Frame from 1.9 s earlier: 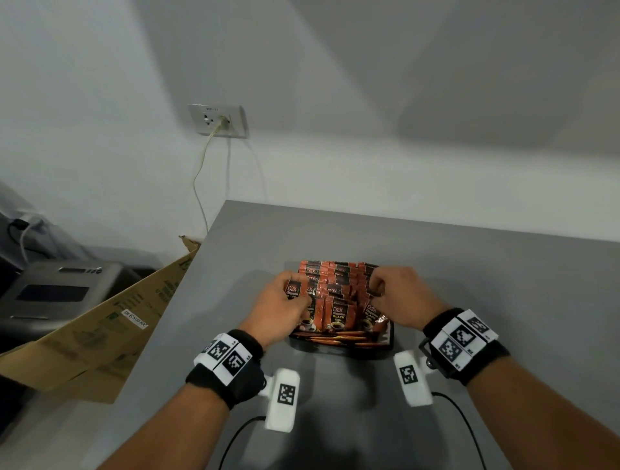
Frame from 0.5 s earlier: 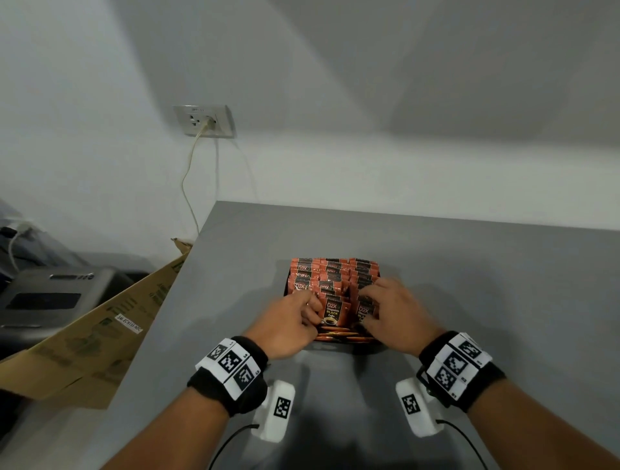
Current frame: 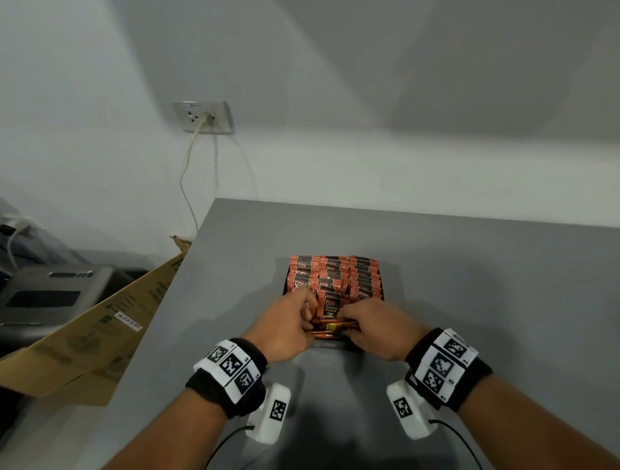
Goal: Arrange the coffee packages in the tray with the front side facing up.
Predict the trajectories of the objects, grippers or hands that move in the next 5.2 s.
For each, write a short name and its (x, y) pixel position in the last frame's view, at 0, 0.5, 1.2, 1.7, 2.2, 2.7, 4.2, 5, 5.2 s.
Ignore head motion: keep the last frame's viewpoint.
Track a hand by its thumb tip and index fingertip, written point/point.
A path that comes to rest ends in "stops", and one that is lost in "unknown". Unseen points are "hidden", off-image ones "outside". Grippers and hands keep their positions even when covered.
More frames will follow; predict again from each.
bunch of orange-black coffee sachets: (332, 326) (363, 293) (330, 279) (338, 284) (328, 285) (344, 283) (348, 280) stops
left hand: (314, 341)/(320, 312) (318, 341)/(322, 315) (346, 279)/(358, 259) (344, 278)/(356, 266) (338, 281)/(345, 258) (341, 289)/(342, 262) (353, 290)/(348, 270) (337, 280)/(340, 269) (318, 277)/(327, 268)
right hand: (345, 328)/(338, 324) (374, 300)/(366, 296) (337, 286)/(330, 289) (335, 314)/(326, 248) (373, 258)/(374, 257) (366, 272)/(357, 273) (370, 272)/(356, 266) (374, 283)/(361, 275) (391, 281)/(376, 277)

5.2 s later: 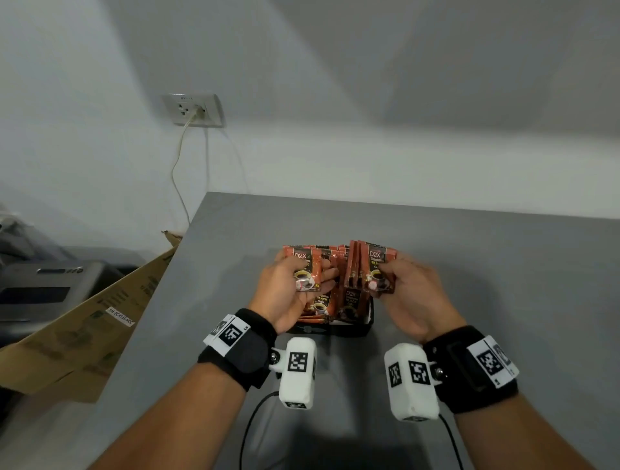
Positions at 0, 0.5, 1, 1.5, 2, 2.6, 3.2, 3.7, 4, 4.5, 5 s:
bunch of orange-black coffee sachets: (339, 268) (329, 277) (308, 264) (294, 274) (297, 277) (305, 270) (300, 281) (299, 270) (295, 289) stops
left hand: (308, 263)/(317, 255) (336, 275)/(341, 256) (329, 267)/(317, 249) (308, 279)/(304, 262) (302, 289)/(309, 268) (327, 284)/(319, 257) (307, 295)/(311, 269) (325, 287)/(318, 261) (297, 306)/(307, 281) (296, 302)/(305, 280) (299, 306)/(301, 284)
right hand: (378, 266)/(364, 263) (325, 305)/(327, 240) (350, 261)/(345, 254) (364, 301)/(352, 295) (358, 305)/(346, 282) (348, 275)/(341, 262) (356, 303)/(342, 287) (335, 276)/(329, 269) (336, 280)/(328, 271) (329, 301)/(319, 291) (304, 291)/(294, 276)

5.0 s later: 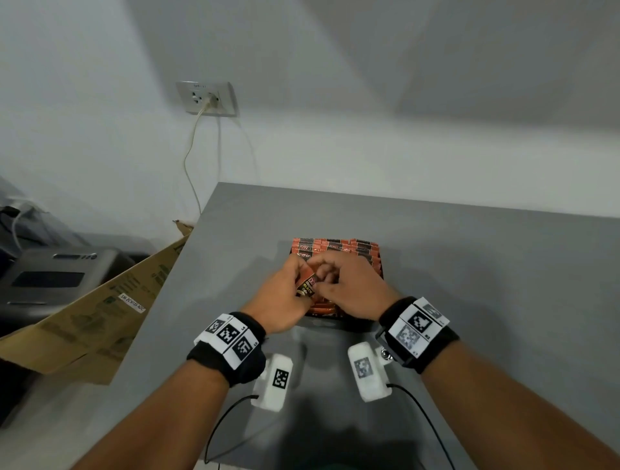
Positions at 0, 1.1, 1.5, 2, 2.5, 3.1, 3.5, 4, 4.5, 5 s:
bunch of orange-black coffee sachets: (325, 312) (325, 312) (326, 297) (317, 254) (338, 280) (342, 256) (343, 260) (350, 251) (344, 267) (338, 277)
left hand: (310, 299)/(312, 277) (312, 312)/(310, 293) (313, 296)/(313, 284) (334, 263)/(337, 244) (350, 267)/(359, 249) (346, 260)/(342, 234) (347, 261)/(344, 238) (326, 250)/(320, 246) (338, 253)/(365, 251) (344, 273)/(353, 245)
right hand: (315, 285)/(305, 269) (323, 280)/(300, 278) (327, 306)/(320, 301) (334, 267)/(328, 256) (332, 311)/(323, 233) (358, 249)/(355, 247) (358, 257)/(350, 250) (372, 253)/(369, 243) (351, 259)/(352, 238) (322, 302)/(326, 250)

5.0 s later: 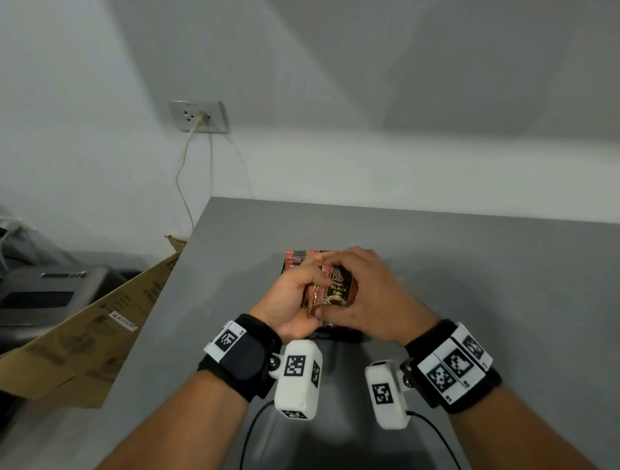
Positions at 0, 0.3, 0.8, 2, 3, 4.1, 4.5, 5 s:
bunch of orange-black coffee sachets: (330, 288) (325, 275) (292, 284) (302, 293) (286, 291) hidden hidden hidden
left hand: (337, 284)/(344, 256) (334, 279)/(336, 254) (295, 270)/(296, 253) (309, 295)/(311, 271) (290, 295)/(288, 275) (298, 301)/(300, 293) (306, 311)/(314, 282) (308, 303)/(311, 269)
right hand: (315, 314)/(318, 262) (327, 285)/(322, 254) (365, 297)/(354, 291) (364, 304)/(356, 300) (331, 303)/(322, 297) (362, 306)/(353, 303) (331, 302)/(331, 297) (321, 292)/(319, 272)

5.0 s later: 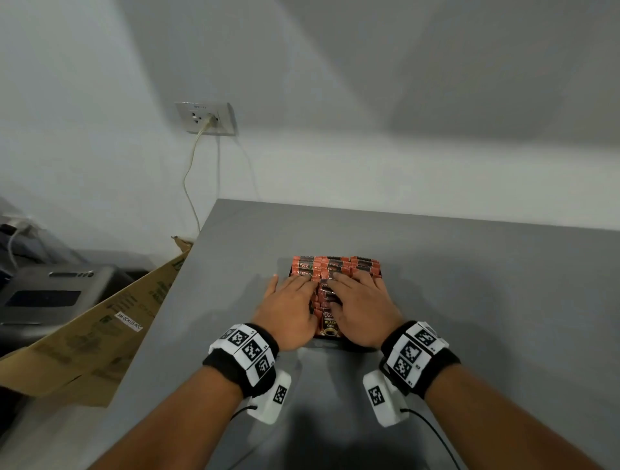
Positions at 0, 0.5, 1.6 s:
left hand: (315, 312)/(318, 276) (313, 309)/(318, 276) (290, 293)/(292, 277)
right hand: (328, 300)/(326, 279) (330, 299)/(331, 280) (384, 299)/(375, 305)

